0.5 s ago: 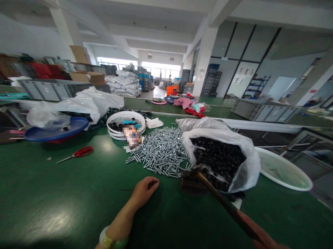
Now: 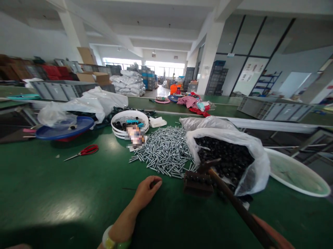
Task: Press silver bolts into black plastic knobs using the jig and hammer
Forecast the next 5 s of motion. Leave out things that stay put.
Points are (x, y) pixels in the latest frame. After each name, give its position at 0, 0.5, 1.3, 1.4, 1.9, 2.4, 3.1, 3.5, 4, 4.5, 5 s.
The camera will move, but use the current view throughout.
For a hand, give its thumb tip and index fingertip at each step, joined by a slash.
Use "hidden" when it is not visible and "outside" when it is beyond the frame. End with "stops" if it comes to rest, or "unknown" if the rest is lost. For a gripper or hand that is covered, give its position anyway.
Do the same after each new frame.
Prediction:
wooden-handled hammer: hidden (186, 223) (203, 202) stops
bunch of black knobs with bolts: (191, 177) (191, 177) (186, 166) (178, 165) hidden hidden hidden hidden hidden hidden hidden
bunch of black knobs with bolts: (204, 180) (204, 180) (212, 171) (213, 166) outside hidden hidden hidden hidden hidden hidden
black plastic knob: hidden hidden hidden hidden hidden hidden hidden (216, 160) (183, 165) (174, 158) (179, 160)
silver bolt: hidden hidden hidden hidden hidden hidden hidden hidden hidden (188, 147) (183, 159)
left hand: (161, 183)/(162, 182) (180, 179)/(180, 171) (193, 170)/(191, 163) (184, 168)/(183, 161) outside (143, 213)/(145, 207) (182, 172)/(184, 168) (180, 170)/(181, 167) (186, 167)/(186, 162) (172, 155)/(176, 157) (178, 159)/(180, 158)

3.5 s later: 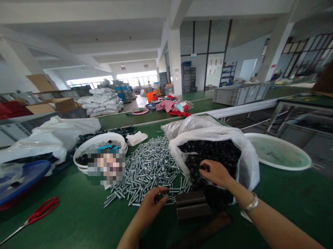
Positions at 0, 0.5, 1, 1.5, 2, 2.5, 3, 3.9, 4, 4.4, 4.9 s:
black plastic knob: (204, 167) (168, 192) (155, 185) (160, 189) (161, 194) (160, 197) (161, 196) (162, 197) (163, 199) (169, 205) (175, 209)
silver bolt: hidden hidden (170, 164) (164, 187) (165, 192) (165, 192) (165, 194) (164, 195) (164, 197) (173, 198) (179, 208)
left hand: (167, 199)/(169, 192) (171, 194)/(171, 185) (152, 183)/(159, 182) (159, 188)/(163, 183) (159, 190)/(165, 186) (166, 195)/(168, 193) (166, 200)/(166, 193) (168, 200)/(165, 198) (170, 200)/(166, 200) (177, 207)/(174, 201) (181, 212)/(184, 202)
right hand: (201, 171)/(200, 169) (170, 181)/(172, 187) (169, 165)/(168, 166) (167, 189)/(160, 187) (171, 190)/(168, 195) (167, 190)/(162, 187) (166, 191)/(164, 193) (163, 194)/(166, 193) (163, 193)/(168, 194) (170, 206)/(173, 194) (203, 181)/(204, 181)

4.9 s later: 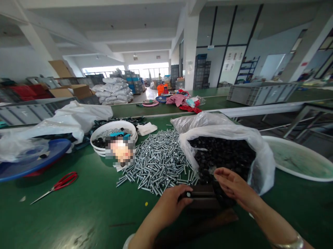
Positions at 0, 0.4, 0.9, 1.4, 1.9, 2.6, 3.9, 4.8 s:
black plastic knob: (185, 196) (189, 196) (198, 195) (198, 195) (198, 195) (198, 195) (198, 195) hidden
silver bolt: (188, 195) (193, 195) (198, 194) (198, 194) (198, 194) (198, 194) (198, 194) hidden
black plastic knob: hidden hidden hidden (176, 185) (167, 175) (171, 182) (171, 171) (170, 170)
silver bolt: hidden hidden hidden hidden (185, 169) (183, 166) (175, 170) (177, 171)
left hand: (190, 199)/(194, 190) (196, 195)/(194, 190) (200, 206)/(193, 183) (186, 182)/(189, 181) (175, 174)/(175, 170) (181, 183)/(179, 177) (169, 171)/(175, 173) (171, 172)/(171, 173)
right hand: (215, 174)/(215, 174) (213, 176)/(209, 170) (215, 168)/(211, 162) (208, 160)/(206, 157) (189, 169)/(187, 172) (183, 167)/(179, 166) (179, 169)/(178, 167) (181, 173)/(182, 176)

